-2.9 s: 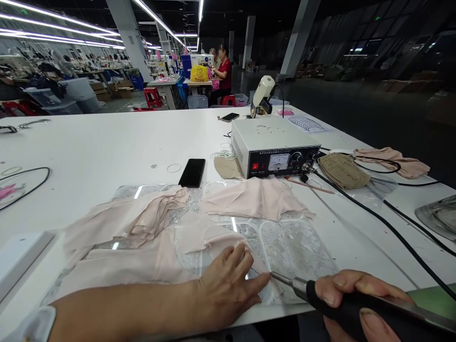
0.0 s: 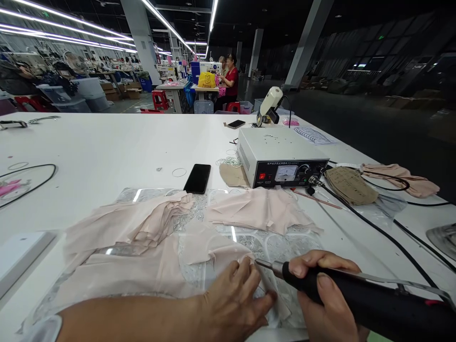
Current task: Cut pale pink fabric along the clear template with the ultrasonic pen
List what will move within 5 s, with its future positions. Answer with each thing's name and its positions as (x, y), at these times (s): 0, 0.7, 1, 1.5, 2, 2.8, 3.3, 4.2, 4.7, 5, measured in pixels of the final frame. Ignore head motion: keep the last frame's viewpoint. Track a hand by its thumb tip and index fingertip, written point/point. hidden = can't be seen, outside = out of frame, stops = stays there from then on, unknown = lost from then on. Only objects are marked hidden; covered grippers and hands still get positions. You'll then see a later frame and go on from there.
black ultrasonic cutting pen: (342, 291) (337, 285) (356, 298) (394, 341) outside outside outside outside outside outside
pale pink fabric piece: (224, 256) (225, 256) (226, 253) (239, 278) (240, 275) (235, 291) (235, 295) (229, 293) stops
left hand: (271, 321)/(274, 292) (272, 323)/(274, 291) (265, 315)/(273, 290) (247, 256)/(247, 258) (225, 277)/(238, 269) (252, 287)/(263, 277) (253, 285)/(266, 274) (263, 298)/(273, 301) (264, 299)/(273, 304) (265, 302)/(268, 306)
right hand: (319, 272)/(323, 269) (307, 261)/(313, 263) (336, 278)/(342, 276) (359, 304)/(358, 302) (392, 340)/(395, 335) outside outside outside outside outside

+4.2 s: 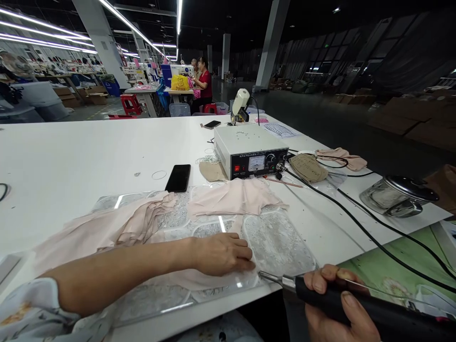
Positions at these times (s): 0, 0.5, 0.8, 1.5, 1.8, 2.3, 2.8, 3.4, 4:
black ultrasonic cutting pen: (349, 304) (350, 307) (344, 303) (343, 303) (350, 306) (345, 301) (340, 297) (338, 300) (344, 300)
left hand: (244, 269)/(252, 270) (244, 269)/(252, 271) (245, 271)/(248, 274) (244, 273)/(247, 279) (244, 272)/(249, 276) (245, 273)/(248, 276) (245, 274)/(248, 277) (245, 274)/(249, 275) (246, 273)/(251, 272)
right hand: (344, 291)/(341, 282) (346, 292)/(346, 285) (345, 296)/(346, 286) (349, 295)/(346, 288) (354, 297)/(353, 289) (349, 294)/(349, 288) (340, 286)/(339, 282) stops

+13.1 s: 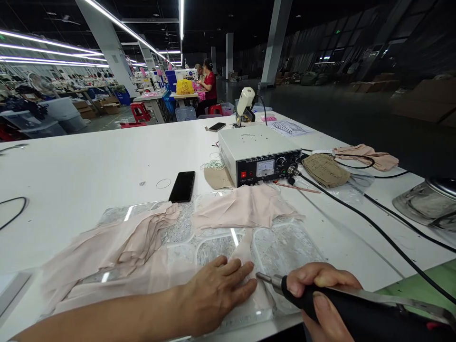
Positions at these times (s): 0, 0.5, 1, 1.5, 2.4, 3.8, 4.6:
black ultrasonic cutting pen: (342, 305) (353, 318) (355, 316) (343, 299) (367, 341) stops
pale pink fabric piece: (234, 304) (234, 305) (234, 302) (234, 301) (232, 314) (224, 295) (220, 289)
left hand: (239, 302)/(256, 282) (240, 299)/(258, 284) (240, 299)/(257, 283) (239, 298)/(258, 284) (241, 305)/(256, 293) (247, 287)/(255, 269) (242, 287)/(245, 270)
right hand: (315, 285)/(321, 290) (316, 295)/(326, 295) (321, 292)/(326, 293) (311, 273)/(316, 274) (330, 309)/(332, 307) (331, 308)/(333, 304) (332, 313)/(334, 309)

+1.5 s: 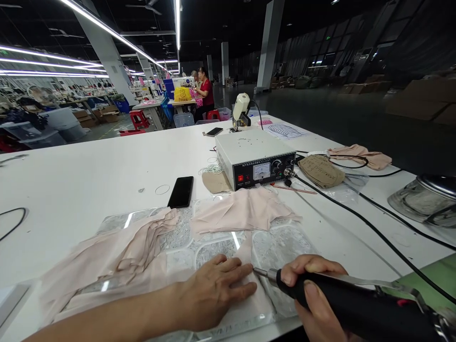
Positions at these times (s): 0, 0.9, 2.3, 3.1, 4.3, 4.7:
black ultrasonic cutting pen: (338, 298) (362, 339) (363, 337) (364, 339) hidden hidden
pale pink fabric piece: (234, 306) (232, 320) (224, 301) (220, 295) (222, 304) (221, 303)
left hand: (239, 303)/(257, 288) (241, 310)/(256, 297) (247, 291)/(254, 273) (241, 292)/(245, 274) (249, 297)/(253, 277) (242, 303)/(248, 279)
right hand: (306, 274)/(311, 275) (326, 309)/(327, 307) (327, 308)/(329, 304) (327, 313)/(329, 309) unknown

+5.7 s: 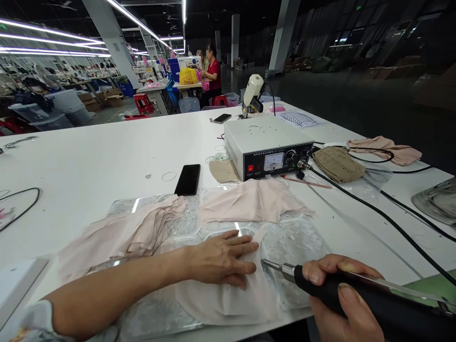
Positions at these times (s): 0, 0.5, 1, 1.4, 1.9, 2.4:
right hand: (337, 278)/(346, 271) (331, 275)/(338, 266) (330, 274)/(338, 268) (332, 275)/(340, 268) (333, 274)/(338, 265) (331, 274)/(336, 265)

